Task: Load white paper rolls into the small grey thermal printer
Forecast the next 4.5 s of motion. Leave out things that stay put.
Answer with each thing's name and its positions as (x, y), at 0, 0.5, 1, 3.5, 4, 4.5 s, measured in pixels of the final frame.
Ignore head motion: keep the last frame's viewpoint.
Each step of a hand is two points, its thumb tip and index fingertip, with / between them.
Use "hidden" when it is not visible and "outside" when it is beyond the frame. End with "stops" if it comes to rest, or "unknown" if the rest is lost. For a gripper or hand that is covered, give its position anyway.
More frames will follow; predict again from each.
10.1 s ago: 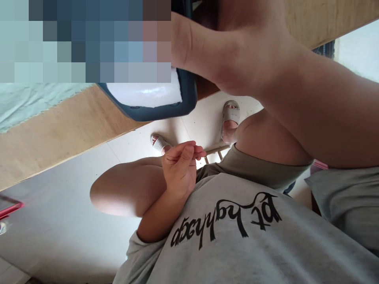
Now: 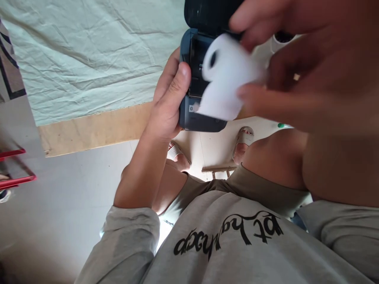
small grey thermal printer: (203, 75) (209, 72) (211, 71) (209, 73) (215, 75) (214, 81)
thick white paper roll with small core: hidden (342, 4) (318, 15) stops
thin white paper roll with wide black core: (280, 41) (280, 41) (280, 41) (211, 83) (215, 87) (211, 109)
left hand: (183, 58)/(216, 51) (184, 57)/(201, 30) (182, 57)/(204, 39) (193, 83)/(201, 32) (208, 115)/(204, 34) (196, 75)/(208, 47)

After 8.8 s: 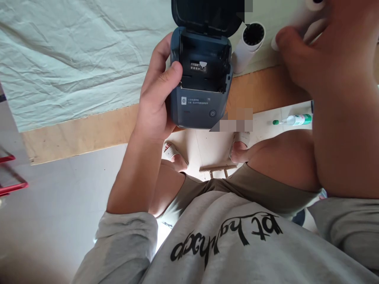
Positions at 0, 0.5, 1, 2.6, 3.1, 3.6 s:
small grey thermal printer: (201, 73) (203, 72) (198, 77) (204, 79) (199, 80) (200, 77)
thick white paper roll with small core: (308, 13) (286, 28) hidden (205, 107) (199, 114) (201, 109)
left hand: (177, 63)/(187, 35) (179, 62)/(190, 37) (180, 70)/(183, 36) (202, 105)/(178, 24) (192, 82)/(193, 60) (161, 58)/(192, 54)
right hand: (287, 46)/outside (278, 60)/(286, 6) unknown

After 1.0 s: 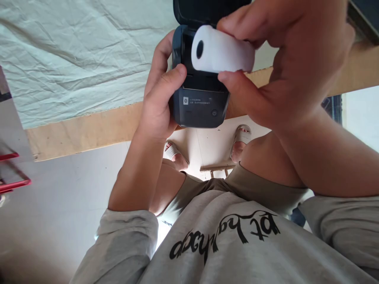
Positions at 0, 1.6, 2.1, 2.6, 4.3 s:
thick white paper roll with small core: hidden (207, 105) (201, 112) (203, 107) (205, 81)
left hand: (183, 68)/(187, 34) (205, 103)/(182, 22) (195, 79)/(196, 58) (165, 56)/(196, 52) (170, 59)/(183, 37)

